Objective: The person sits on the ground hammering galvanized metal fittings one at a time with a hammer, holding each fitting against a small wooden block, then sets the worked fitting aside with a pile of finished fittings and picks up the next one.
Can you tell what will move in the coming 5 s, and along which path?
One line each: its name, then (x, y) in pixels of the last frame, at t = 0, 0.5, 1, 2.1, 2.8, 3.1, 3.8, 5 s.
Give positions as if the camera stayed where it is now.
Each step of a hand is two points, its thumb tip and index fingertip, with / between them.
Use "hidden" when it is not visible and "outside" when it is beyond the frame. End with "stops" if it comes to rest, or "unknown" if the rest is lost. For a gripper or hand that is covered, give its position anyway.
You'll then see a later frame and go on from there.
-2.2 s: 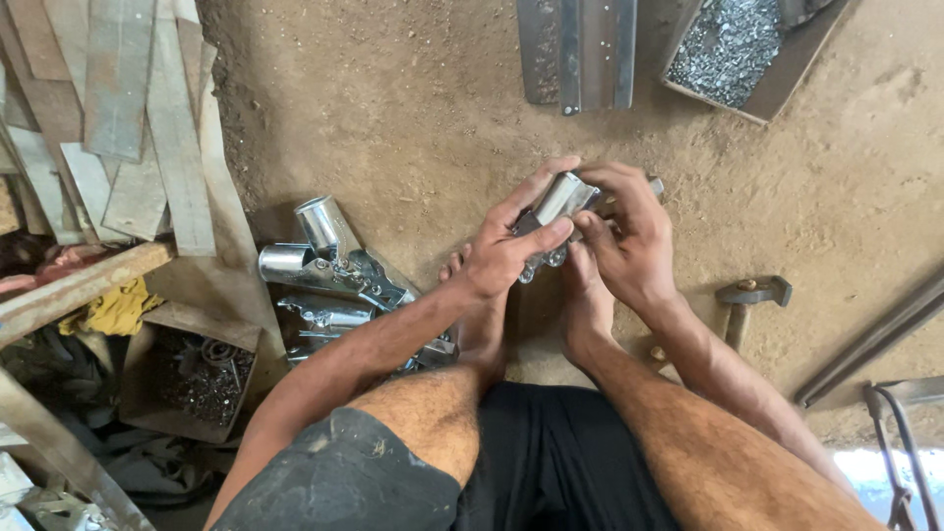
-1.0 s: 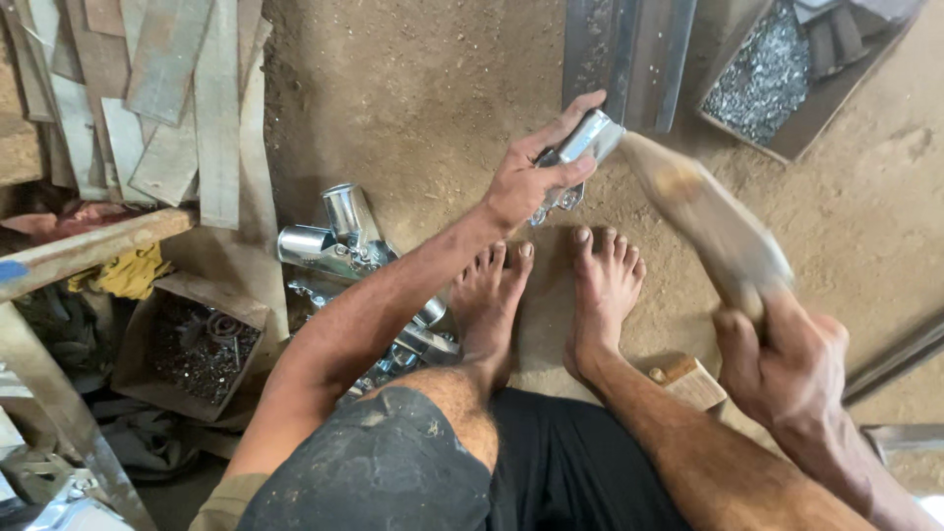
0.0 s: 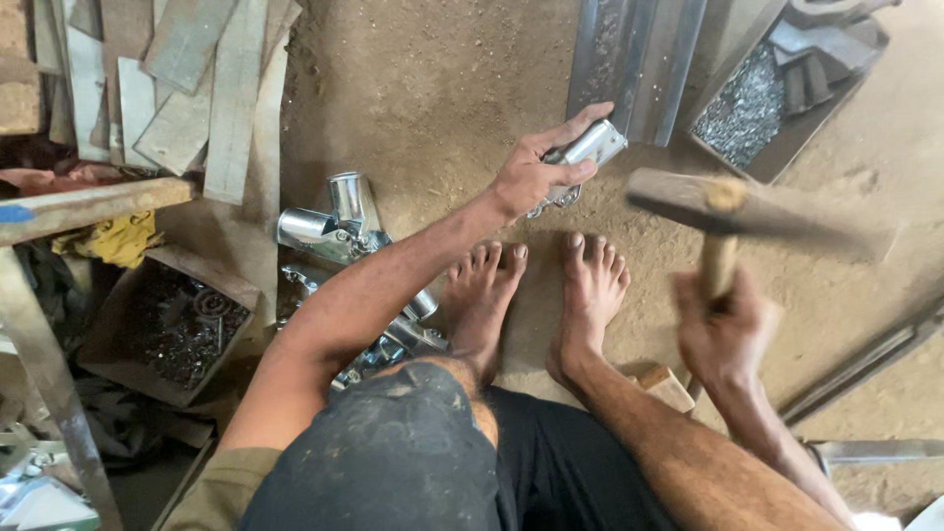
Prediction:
wooden-handled cross-peen hammer: (723, 224) (657, 204) (623, 276) (623, 276) (623, 276) (623, 276) (664, 263) (748, 248)
galvanized tubular metal fitting: (581, 158) (585, 154) (532, 188) (543, 188) (549, 215) (550, 210) (558, 143) (561, 146)
left hand: (592, 172)/(604, 107) (594, 175)/(603, 113) (544, 213)/(537, 176) (558, 211)/(564, 168) (550, 222)/(568, 184) (565, 220)/(570, 186) (577, 159)/(571, 134) (566, 155)/(571, 136)
right hand: (687, 268)/(711, 272) (616, 265)/(628, 256) (747, 167)/(753, 151) (637, 146)/(639, 131) (567, 198)/(577, 179) (572, 183)/(572, 171) (677, 341)/(692, 328) (713, 262)/(718, 243)

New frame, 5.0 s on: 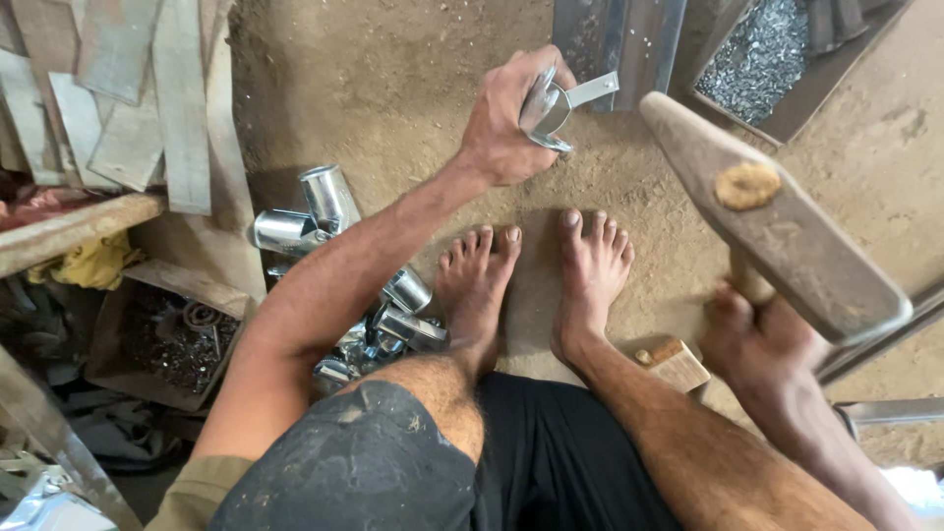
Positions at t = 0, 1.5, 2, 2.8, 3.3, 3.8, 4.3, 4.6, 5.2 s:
wooden-handled cross-peen hammer: (760, 221) (629, 255) stops
galvanized tubular metal fitting: hidden hidden outside (503, 227) (537, 254) (570, 221) (578, 220) (572, 216) (565, 170)
right hand: (721, 236)/(728, 212) (733, 110)/(743, 74) (760, 97)/(756, 91) (605, 123)/(622, 112) (575, 242)/(575, 230) (597, 211)/(602, 201) (591, 211)/(603, 198) (587, 207)/(601, 191) (637, 282)/(658, 257)

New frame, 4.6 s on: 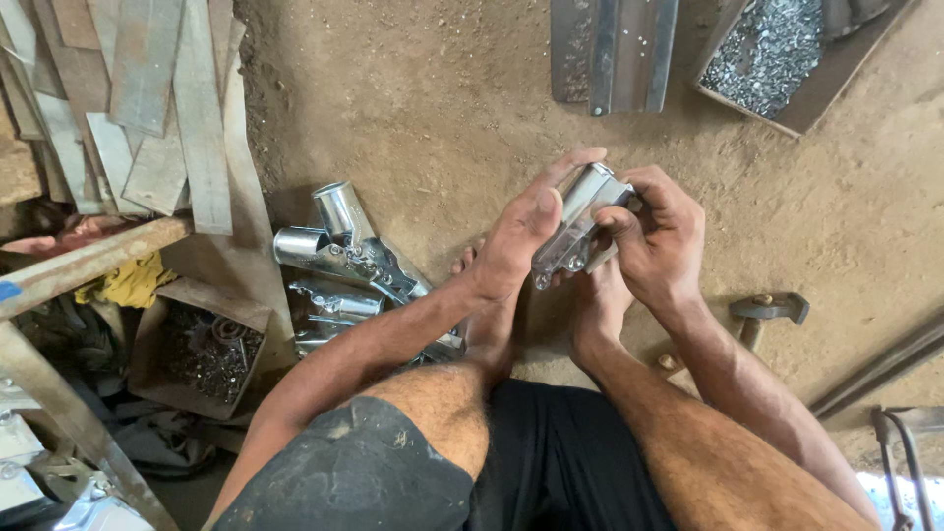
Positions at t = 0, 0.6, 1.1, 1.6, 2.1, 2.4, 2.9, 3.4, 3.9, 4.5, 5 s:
wooden-handled cross-peen hammer: (602, 258) (647, 250) (710, 190) (740, 223) (726, 186) (712, 202) (689, 229) (658, 250) stops
galvanized tubular metal fitting: (581, 220) (573, 173) (577, 143) (579, 137) (580, 130) (578, 125) (577, 137) (529, 158) (563, 174) (561, 187) (563, 186)
left hand: (562, 204)/(592, 158) (579, 179)/(581, 116) (586, 151)/(584, 85) (586, 147)/(588, 77) (585, 146)/(589, 78) (591, 140)/(595, 70) (582, 152)/(589, 72) (549, 212)/(536, 126) (566, 191)/(576, 147) (560, 183)/(574, 151) (562, 192)/(569, 158)
right hand: (597, 209)/(611, 193) (659, 284)/(681, 257) (731, 294)/(736, 298) (733, 260)/(749, 256) (605, 263)/(600, 225) (602, 249)/(598, 215) (695, 271)/(715, 273) (777, 95)/(778, 81) (704, 106)/(695, 99) (605, 174)/(600, 150) (579, 157)/(580, 137)

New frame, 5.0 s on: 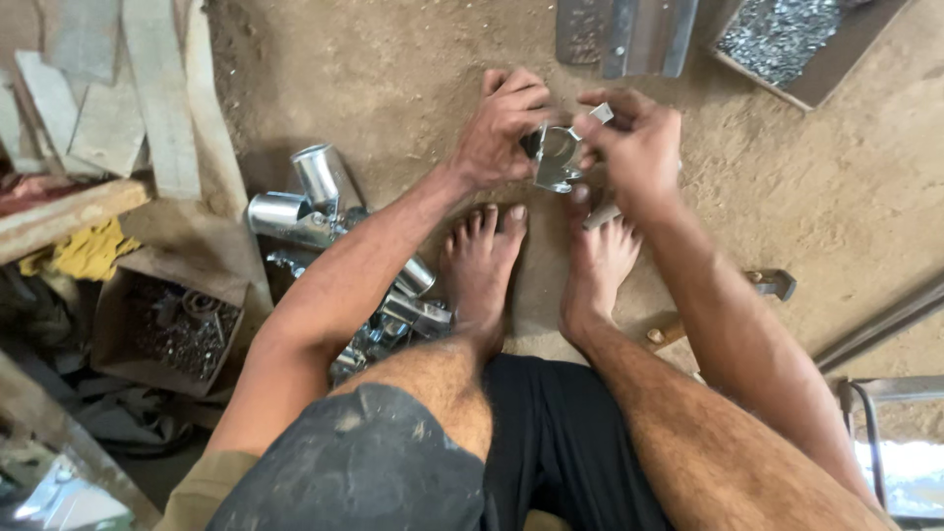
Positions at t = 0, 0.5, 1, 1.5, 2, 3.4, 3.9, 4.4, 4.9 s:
wooden-handled cross-peen hammer: (602, 217) (647, 204) (702, 202) (710, 155) (726, 127) (776, 184) (647, 210) stops
galvanized tubular metal fitting: (559, 155) (550, 110) (551, 86) (552, 86) (556, 80) (557, 73) hidden hidden hidden
galvanized tubular metal fitting: hidden hidden hidden hidden hidden hidden hidden outside (537, 210)
left hand: (558, 161)/(567, 124) (586, 136)/(577, 83) (573, 104)/(564, 66) (571, 102)/(566, 70) (560, 107)/(565, 68) (564, 97)/(566, 60) unknown
right hand: (578, 124)/(579, 102) (647, 223)/(674, 192) (706, 268)/(726, 240) (715, 213)/(724, 221) (719, 203)/(735, 216) (620, 201)/(628, 178) (769, 118)/(775, 117) (784, 53)/(798, 52) (612, 92)/(624, 85)

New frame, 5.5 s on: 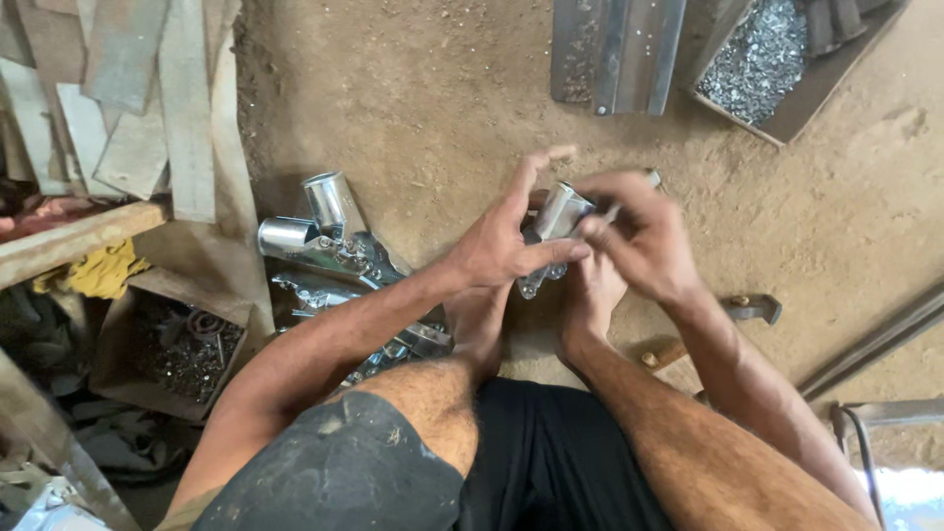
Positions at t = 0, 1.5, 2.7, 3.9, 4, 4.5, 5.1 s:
wooden-handled cross-peen hammer: (652, 180) (652, 180) (704, 228) (736, 227) (668, 159) (934, 312) (638, 244)
galvanized tubular metal fitting: (553, 229) (584, 225) (574, 145) (573, 134) (570, 131) (575, 127) (535, 164)
left hand: (581, 258)/(573, 169) (557, 203)/(596, 164) (584, 153)/(580, 86) (581, 142)/(582, 75) (581, 139)/(580, 74) (590, 133)/(589, 67) (536, 158)/(562, 128)
right hand: (582, 213)/(590, 188) (603, 215)/(608, 192) (573, 241)/(572, 215) (573, 244)/(571, 213) (574, 242)/(572, 209) (585, 244)/(582, 211) (570, 251)/(579, 223)

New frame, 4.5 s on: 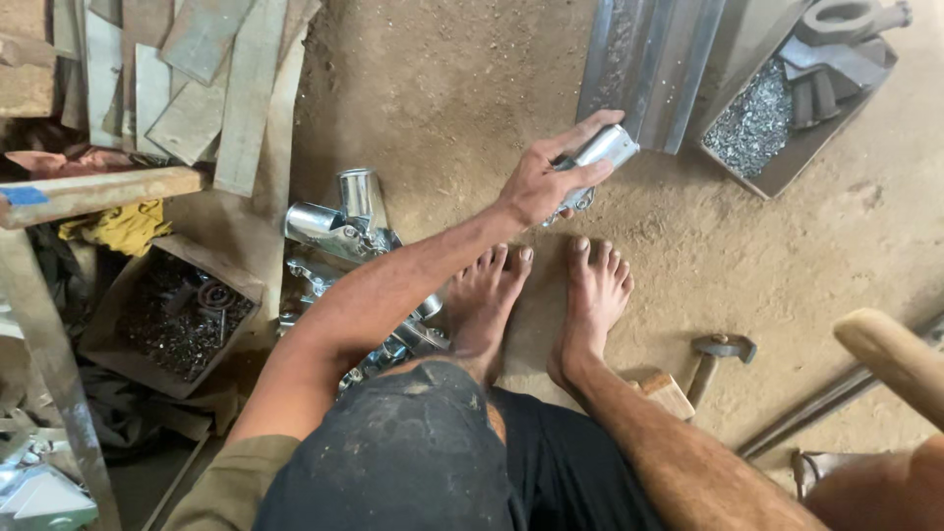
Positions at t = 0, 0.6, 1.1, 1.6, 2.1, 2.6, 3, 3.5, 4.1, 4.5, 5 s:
wooden-handled cross-peen hammer: (892, 354) (641, 272) (641, 272) (641, 272) (641, 272) (641, 272) (641, 272) (635, 273) (704, 216) (699, 188) (718, 242)
galvanized tubular metal fitting: (594, 162) (558, 188) (541, 202) (565, 209) (558, 228) (559, 224) (558, 216) (573, 131) (570, 154) stops
left hand: (607, 169)/(613, 113) (558, 184)/(589, 158) (551, 229)/(542, 187) (572, 232)/(576, 181) (552, 220)/(569, 198) (568, 229)/(570, 197) (569, 225)/(574, 192) (588, 140)/(586, 121) (581, 165)/(584, 146) (575, 163)/(580, 146) (577, 157)/(580, 143)
right hand: (585, 273)/(585, 242) (570, 277)/(580, 253) (773, 166)/(771, 163) (617, 144)/(630, 132) (595, 224)/(588, 194) (565, 220)/(577, 202) (579, 191)/(577, 181) (643, 317)/(661, 298) (710, 310)/(711, 303) (708, 282)/(714, 298) (692, 316)/(694, 305)

